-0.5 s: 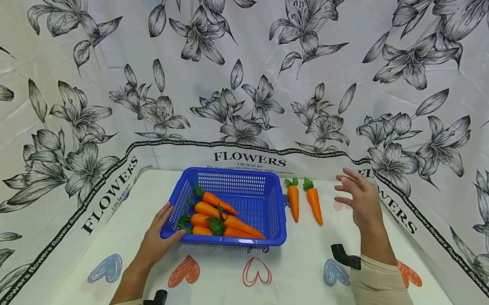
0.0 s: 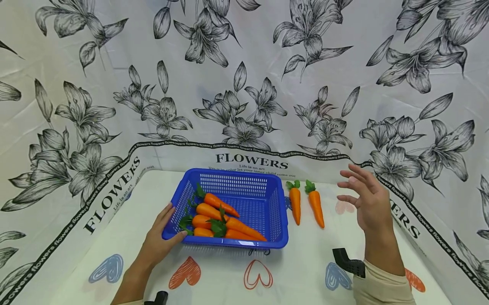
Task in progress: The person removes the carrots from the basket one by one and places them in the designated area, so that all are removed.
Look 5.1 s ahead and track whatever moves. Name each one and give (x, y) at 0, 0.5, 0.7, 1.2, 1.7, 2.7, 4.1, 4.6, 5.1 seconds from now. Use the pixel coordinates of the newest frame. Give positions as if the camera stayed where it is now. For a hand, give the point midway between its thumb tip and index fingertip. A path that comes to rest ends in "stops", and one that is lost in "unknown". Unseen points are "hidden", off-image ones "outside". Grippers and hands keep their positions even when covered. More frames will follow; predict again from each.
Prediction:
right hand: (346, 173) (336, 168) (327, 165) (301, 160) (277, 161) (251, 169) (232, 193) (229, 207) unknown

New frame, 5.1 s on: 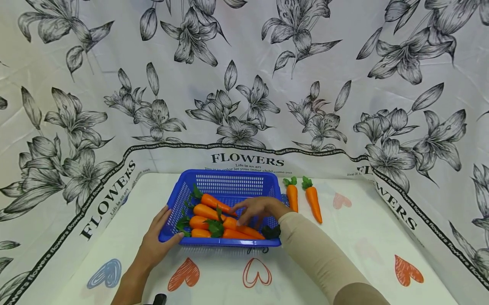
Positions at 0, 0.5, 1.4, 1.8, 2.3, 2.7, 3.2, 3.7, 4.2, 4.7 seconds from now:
orange toy carrot: (241, 228) (241, 228) (238, 219) (236, 214) (234, 201) (235, 195) (238, 192) (245, 193) (262, 186) (276, 184)

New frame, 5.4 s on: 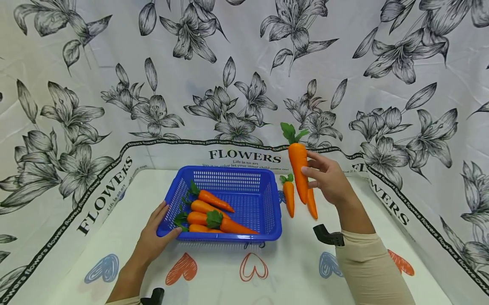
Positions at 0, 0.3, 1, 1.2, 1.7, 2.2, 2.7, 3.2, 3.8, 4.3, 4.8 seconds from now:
orange toy carrot: (300, 171) (315, 166) (336, 166) (339, 169) (337, 178) (336, 184) (334, 191) (332, 199) stops
right hand: (297, 160) (310, 157) (331, 160) (333, 163) (336, 171) (334, 178) (332, 187) (329, 196) (328, 197) (333, 194) (341, 182)

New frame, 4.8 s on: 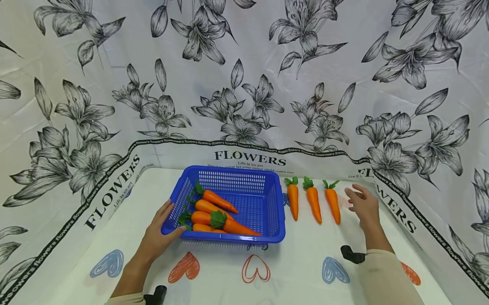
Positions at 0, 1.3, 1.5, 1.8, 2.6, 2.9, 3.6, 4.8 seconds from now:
right hand: (347, 186) (350, 175) (348, 174) (343, 172) (301, 157) (283, 155) (253, 159) (234, 176)

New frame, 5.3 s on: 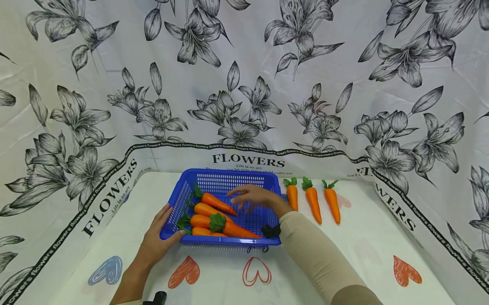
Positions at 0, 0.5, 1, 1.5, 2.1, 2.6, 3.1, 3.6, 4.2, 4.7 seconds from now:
large orange toy carrot with broad leaves: (238, 230) (238, 230) (238, 230) (238, 232) (238, 233) (237, 230) (237, 223) (235, 213) (241, 195) (254, 180)
right hand: (224, 200) (222, 212) (224, 222) (226, 228) (230, 234) (229, 228) (224, 217) (222, 204) (231, 181) (249, 166)

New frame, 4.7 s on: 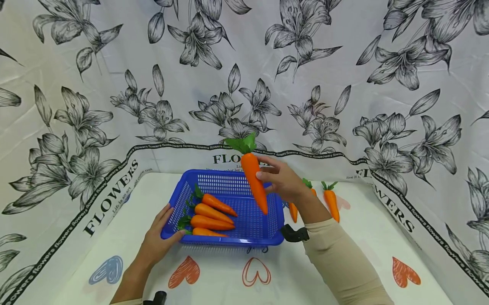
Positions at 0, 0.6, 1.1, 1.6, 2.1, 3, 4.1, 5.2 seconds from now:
large orange toy carrot with broad leaves: (254, 180) (277, 179) (298, 178) (320, 176) (336, 176) (353, 183) (355, 197) (353, 210)
right hand: (250, 166) (275, 163) (297, 161) (319, 161) (336, 161) (353, 171) (354, 188) (353, 206)

